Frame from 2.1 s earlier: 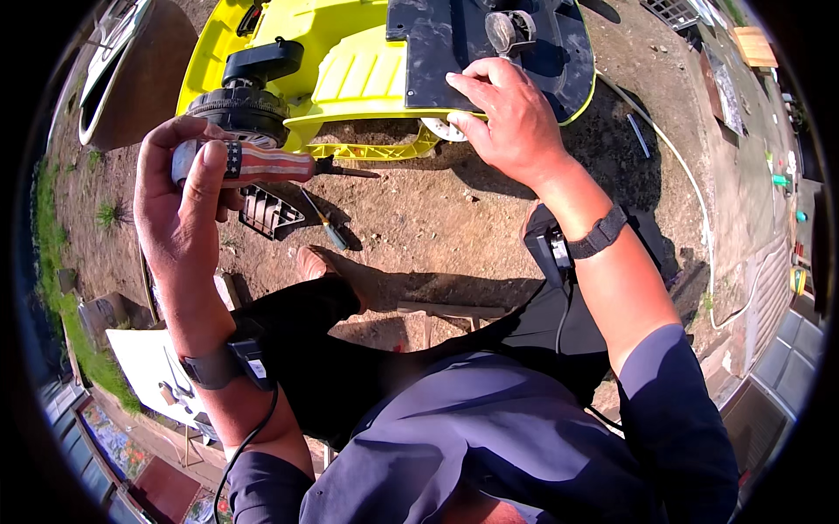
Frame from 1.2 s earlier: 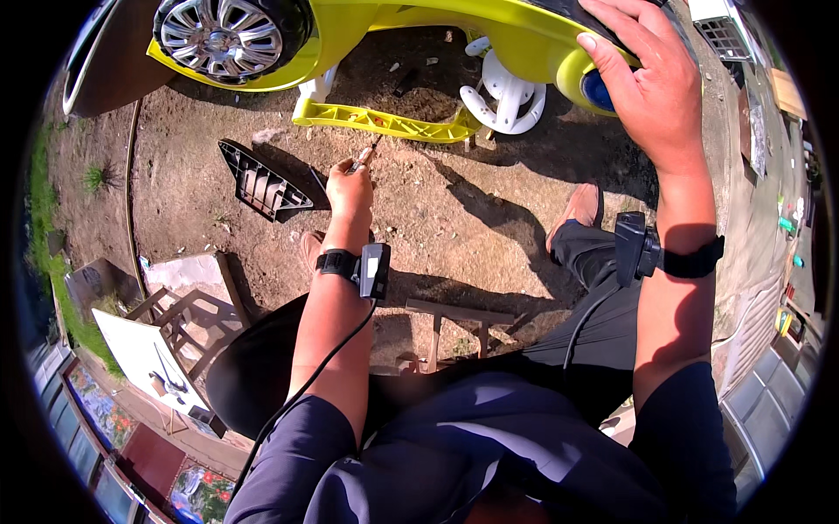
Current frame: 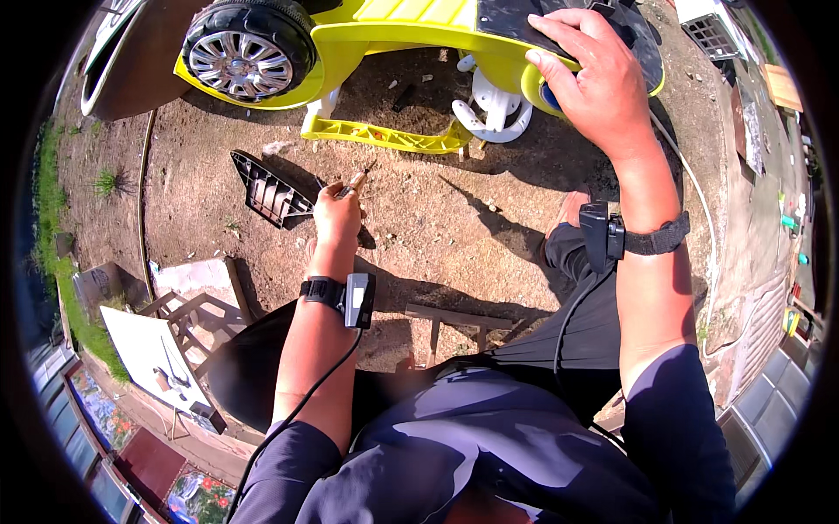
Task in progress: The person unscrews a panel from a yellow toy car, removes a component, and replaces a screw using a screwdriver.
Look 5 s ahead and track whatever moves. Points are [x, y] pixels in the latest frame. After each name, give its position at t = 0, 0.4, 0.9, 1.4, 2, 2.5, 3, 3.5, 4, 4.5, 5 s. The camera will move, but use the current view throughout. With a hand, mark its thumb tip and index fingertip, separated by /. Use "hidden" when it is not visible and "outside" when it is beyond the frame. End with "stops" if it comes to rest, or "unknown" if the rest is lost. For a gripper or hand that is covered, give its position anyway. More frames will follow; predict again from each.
stars-and-stripes screwdriver: [351, 185] [339, 188] [363, 164] [366, 174] [362, 162] [357, 179] [309, 191] [293, 182] stops
left hand: [354, 193]/[343, 182] [340, 199]/[328, 191] [362, 172]/[355, 165] [362, 182]/[356, 176] [359, 171]/[353, 164] [346, 182]/[346, 179] [302, 195]/[297, 196] [298, 178]/[285, 186] [300, 173]/[286, 183] [294, 176]/[282, 183] [291, 174]/[277, 185]
right hand: [543, 54]/[541, 24] [552, 50]/[552, 24] [558, 39]/[554, 12] [544, 38]/[544, 10] [554, 48]/[547, 18] [554, 44]/[549, 13] [550, 42]/[546, 12] [557, 43]/[548, 10] [566, 44]/[554, 12] [564, 44]/[553, 12] [553, 48]/[544, 15]

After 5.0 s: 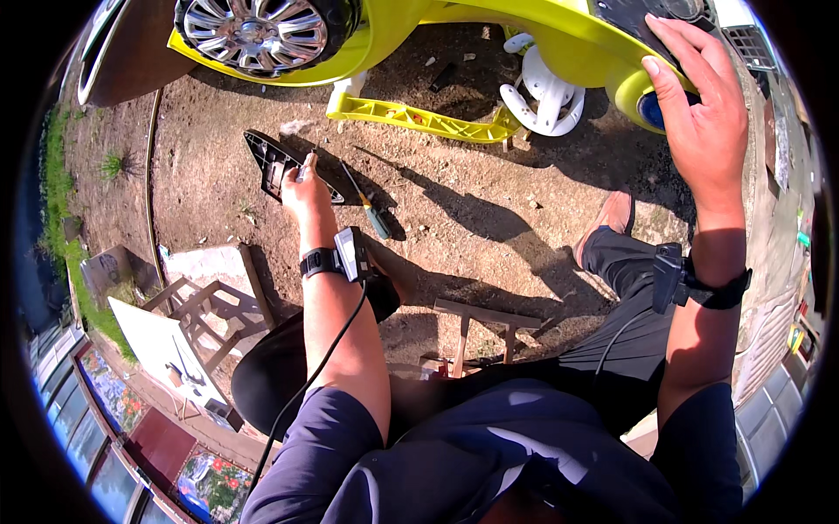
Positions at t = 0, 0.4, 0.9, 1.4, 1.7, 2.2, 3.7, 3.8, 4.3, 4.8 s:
stars-and-stripes screwdriver: [307, 165] [329, 167] [342, 159] [342, 158] [340, 157] [337, 160] [493, 147] [490, 153] [541, 196] [510, 184]
small screw: hidden hidden hidden hidden hidden hidden [681, 123] [672, 142] [699, 143] [723, 146]
left hand: [311, 159]/[295, 171] [332, 160]/[335, 173] [354, 166]/[360, 166] [354, 165]/[360, 165] [353, 159]/[358, 163] [355, 160]/[362, 162] [426, 221]/[389, 122] [423, 217]/[387, 128] [439, 229]/[430, 154] [441, 231]/[409, 145]
right hand: [655, 60]/[649, 19] [663, 65]/[656, 25] [678, 81]/[671, 40] [678, 80]/[678, 40] [680, 83]/[679, 41] [670, 82]/[666, 38] [715, 234]/[693, 124] [714, 224]/[697, 117] [632, 211]/[636, 191] [672, 175]/[667, 172]

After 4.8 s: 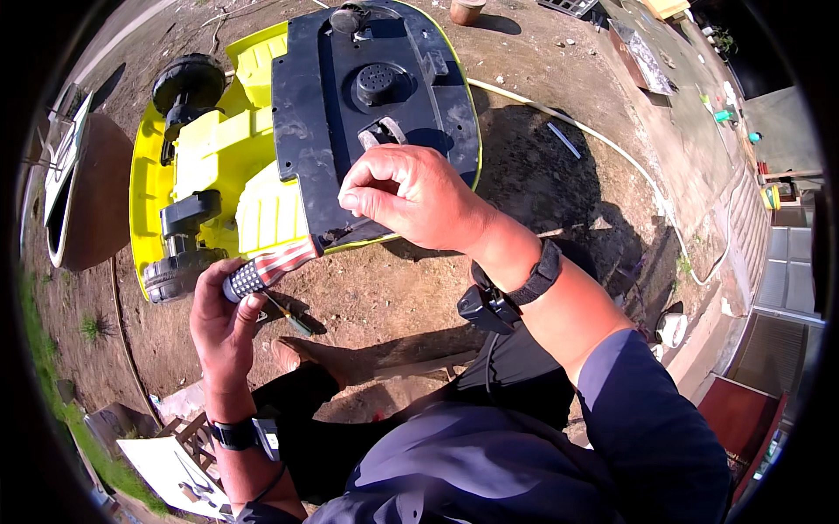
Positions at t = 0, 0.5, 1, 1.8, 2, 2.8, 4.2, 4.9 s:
stars-and-stripes screwdriver: [288, 258] [257, 241] [236, 238] [256, 241] [258, 237] [262, 233] [344, 193] [439, 167]
small screw: [417, 134] [440, 117] [445, 120] [422, 154] [433, 175] [447, 206] [463, 177] [471, 174]
left hand: [253, 296]/[232, 260] [211, 280]/[204, 248] [189, 276]/[190, 243] [199, 268]/[199, 239] [202, 264]/[202, 237] [205, 259]/[206, 231] [302, 214]/[240, 154] [437, 217]/[383, 112]
right hand: [347, 197]/[353, 196] [448, 113]/[433, 107] [455, 117]/[442, 108] [430, 159]/[421, 152] [442, 179]/[436, 170] [456, 205]/[452, 199] [475, 180]/[472, 171] [477, 179]/[478, 171]

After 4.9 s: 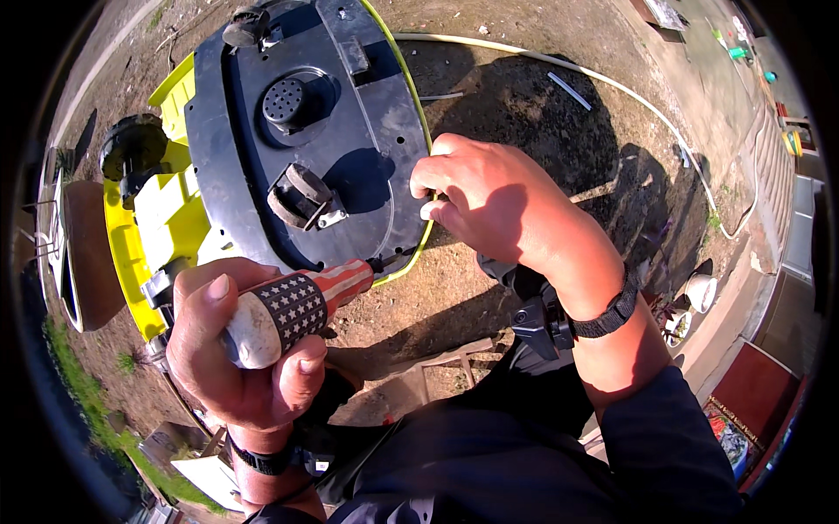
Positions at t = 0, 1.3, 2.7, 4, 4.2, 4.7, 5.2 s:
stars-and-stripes screwdriver: [319, 293] [395, 287] [375, 267] [376, 271] [379, 268] [365, 282] [375, 263]
left hand: [336, 351]/[210, 266] [362, 297]/[399, 257] [383, 309]/[406, 253] [386, 315]/[400, 258] [383, 318]/[385, 259] [390, 328]/[389, 275] [396, 319]/[402, 262]
right hand: [437, 204]/[436, 193] [416, 197]/[413, 186] [389, 290]/[362, 240] [393, 298]/[366, 236] [387, 288]/[362, 234] [391, 294]/[368, 249] [386, 284]/[355, 235]

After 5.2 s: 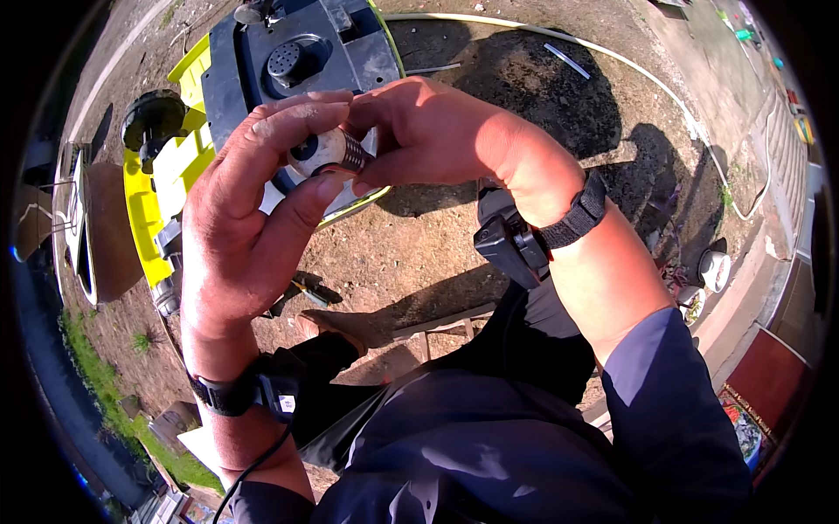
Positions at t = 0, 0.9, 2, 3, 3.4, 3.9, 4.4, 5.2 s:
stars-and-stripes screwdriver: [341, 152] [343, 153] [348, 156] [366, 161] [352, 162] [371, 166] [373, 167] [366, 171]
left hand: [348, 186]/[344, 117] [328, 173]/[335, 108] [351, 171]/[348, 109] [356, 183]/[366, 118] [374, 179]/[371, 129] [380, 170]/[376, 123] [370, 175]/[365, 131] [366, 182]/[350, 143]
right hand: [359, 189]/[334, 146] [390, 119]/[389, 75] [382, 144]/[402, 133] [382, 152]/[399, 127] [382, 155]/[397, 123] [378, 154]/[389, 125] stops

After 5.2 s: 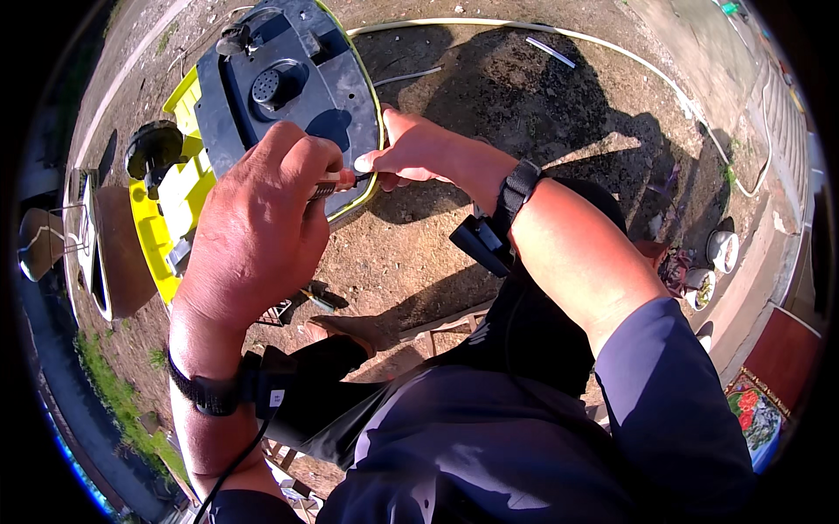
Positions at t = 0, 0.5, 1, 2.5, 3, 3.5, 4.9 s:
stars-and-stripes screwdriver: [333, 182] [324, 175] [330, 179] [324, 177] [321, 182] [272, 160] [185, 227]
left hand: [335, 192]/[316, 159] [318, 197]/[307, 163] [326, 195]/[316, 163] [314, 206]/[304, 169] [318, 200]/[304, 165] [256, 165]/[247, 133] [205, 269]/[187, 241]

